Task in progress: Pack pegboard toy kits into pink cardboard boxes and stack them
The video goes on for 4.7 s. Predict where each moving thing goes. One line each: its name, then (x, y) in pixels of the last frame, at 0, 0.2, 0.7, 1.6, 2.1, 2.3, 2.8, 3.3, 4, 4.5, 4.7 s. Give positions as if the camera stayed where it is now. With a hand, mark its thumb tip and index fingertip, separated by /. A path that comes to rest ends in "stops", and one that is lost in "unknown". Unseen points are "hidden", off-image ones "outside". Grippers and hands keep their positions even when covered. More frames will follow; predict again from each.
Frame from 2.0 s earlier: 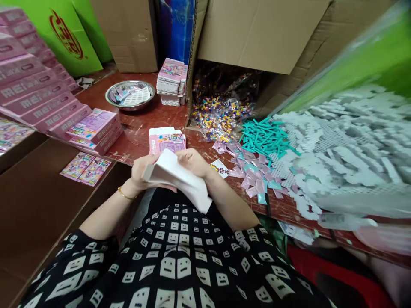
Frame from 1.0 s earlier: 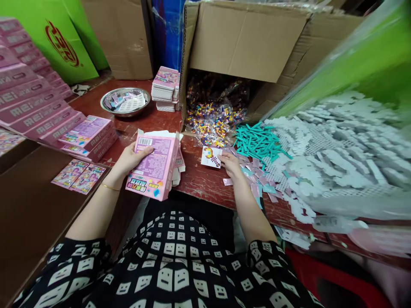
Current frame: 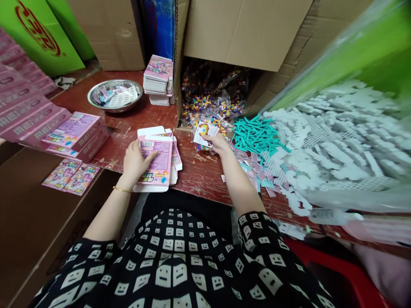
white pattern card: (205, 134) (199, 150) (142, 154) (136, 156) (191, 182) (207, 180) (208, 173) (204, 175) (194, 175) (158, 135) (155, 138)
clear bag of colored beads: (203, 145) (197, 161) (140, 161) (140, 171) (189, 203) (207, 197) (208, 187) (205, 187) (196, 189) hidden hidden
white plastic pegboard: hidden hidden hidden hidden (277, 163) (286, 159) (205, 166) (203, 169) (191, 166) (160, 131) (157, 132)
teal plastic tool: hidden hidden hidden hidden hidden hidden hidden hidden (200, 159) (164, 134) (163, 136)
small pink packet: hidden hidden (232, 158) (166, 130) hidden hidden hidden hidden hidden hidden hidden
left hand: (157, 152)/(141, 139) (179, 162)/(170, 147) (141, 153)/(142, 150) (134, 157)/(133, 155) (190, 180)/(191, 178) (210, 185)/(208, 179) (211, 174)/(205, 169) (208, 173)/(201, 167) (201, 174)/(193, 159) (156, 162)/(139, 148) (156, 161)/(138, 148)
right hand: (199, 137)/(203, 132) (192, 154)/(196, 142) (230, 159)/(229, 155) (161, 131)/(164, 136) (264, 156)/(274, 154) (276, 145)/(285, 148) (233, 144)/(234, 142) unknown

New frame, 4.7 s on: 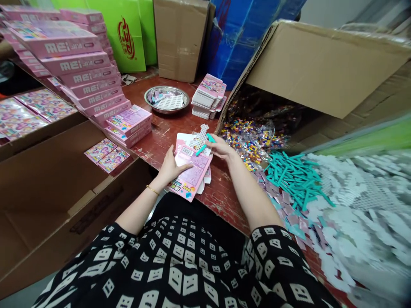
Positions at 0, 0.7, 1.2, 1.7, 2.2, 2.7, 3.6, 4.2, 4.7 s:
pink cardboard toy box: (189, 169) (196, 156) (197, 159) (194, 166) (192, 164) (197, 153) (125, 114) (116, 117) (120, 116)
pink cardboard toy box: hidden (184, 188) (184, 188) (184, 188) (184, 188) (184, 188) (185, 164) (185, 161) (189, 162)
left hand: (193, 165)/(178, 147) (197, 158)/(183, 144) (192, 152)/(189, 144) (191, 160)/(193, 148) (187, 151)/(191, 147) (180, 165)/(174, 152) (137, 127)/(126, 118) (153, 122)/(149, 116) (171, 140)/(170, 125)
right hand: (201, 143)/(203, 137) (207, 146)/(200, 140) (212, 153)/(210, 148) (206, 160)/(204, 150) (205, 156)/(196, 145) (219, 144)/(220, 134) (192, 151)/(192, 148) (194, 152)/(193, 149) (190, 151)/(193, 146)

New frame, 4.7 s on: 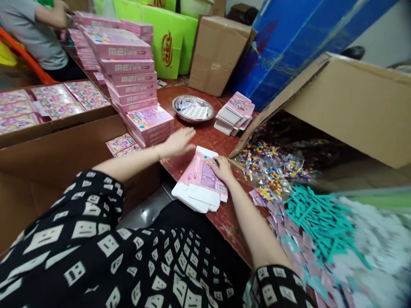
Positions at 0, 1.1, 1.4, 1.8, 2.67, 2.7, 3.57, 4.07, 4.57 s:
pink cardboard toy box: (207, 175) (246, 174) (242, 174) (237, 171) (231, 175) (231, 176) (217, 215) (222, 179) (218, 174)
left hand: (193, 149)/(195, 134) (230, 169)/(220, 144) (231, 170)/(224, 157) (226, 163)/(222, 146) (224, 162)/(231, 157) (223, 165)/(231, 158) (206, 199)/(209, 186) (217, 192)/(206, 175) (218, 175)/(204, 155)
right hand: (208, 163)/(211, 159) (236, 176)/(251, 160) (235, 178)/(245, 171) (238, 170)/(244, 167) (239, 168)/(231, 159) (238, 170)/(231, 160) (252, 231)/(227, 225) (299, 205)/(293, 204) (258, 169)/(257, 159)

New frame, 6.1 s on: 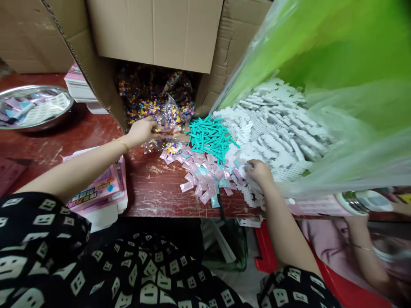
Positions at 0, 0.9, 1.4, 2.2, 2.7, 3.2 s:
clear bag of colored beads: (164, 133) (171, 139) (175, 142) stops
white plastic pegboard: (252, 184) (249, 192) stops
right hand: (244, 167)/(244, 163) (238, 224)/(241, 220) (236, 213)/(260, 212) (239, 214)/(261, 213) (240, 219)/(262, 221) (241, 220)/(264, 222)

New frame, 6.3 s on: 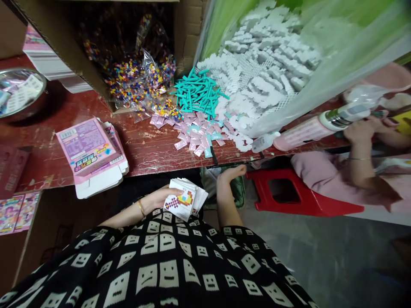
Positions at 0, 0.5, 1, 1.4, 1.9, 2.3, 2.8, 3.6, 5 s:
thick stack of pattern cards: (185, 198) (184, 203) (174, 177) (156, 177) (157, 167) (160, 170) (167, 172) (166, 176) (150, 172)
left hand: (182, 195)/(187, 194) (180, 195)/(186, 194) (168, 172)/(175, 171) (153, 170)/(159, 166) (143, 162)/(153, 157) (147, 164)/(157, 161) (156, 165)/(164, 161) (159, 171)/(168, 168) (140, 170)/(148, 165)
right hand: (245, 164)/(249, 158) (247, 154)/(252, 146) (236, 160)/(231, 152) (170, 182)/(169, 184) (175, 202)/(177, 207) (240, 177)/(242, 181) (238, 182)/(241, 185) (173, 174)/(174, 166) (154, 182)/(149, 171)

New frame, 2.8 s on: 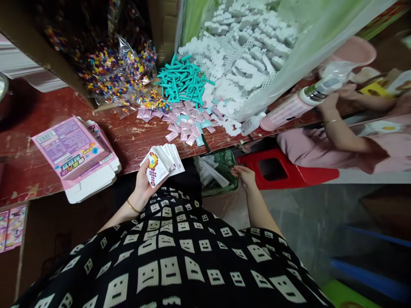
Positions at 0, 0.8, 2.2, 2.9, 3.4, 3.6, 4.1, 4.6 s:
thick stack of pattern cards: (161, 164) (160, 168) (143, 165) (137, 176) (139, 170) (191, 147) (191, 142) (188, 141)
thin bunch of pattern cards: hidden hidden hidden (165, 132) (152, 148) stops
left hand: (149, 159)/(157, 154) (153, 163)/(162, 160) (133, 164)/(141, 159) (130, 173)/(134, 170) (146, 171)/(139, 160) (191, 159)/(179, 143) (198, 149)/(185, 133) (196, 147)/(180, 137)
right hand: (232, 165)/(235, 168) (167, 164)/(168, 157) (149, 174)/(142, 163) (166, 140)/(168, 130) (173, 147)/(172, 136) (208, 145)/(203, 133) (203, 145)/(200, 137) (200, 143)/(192, 134)

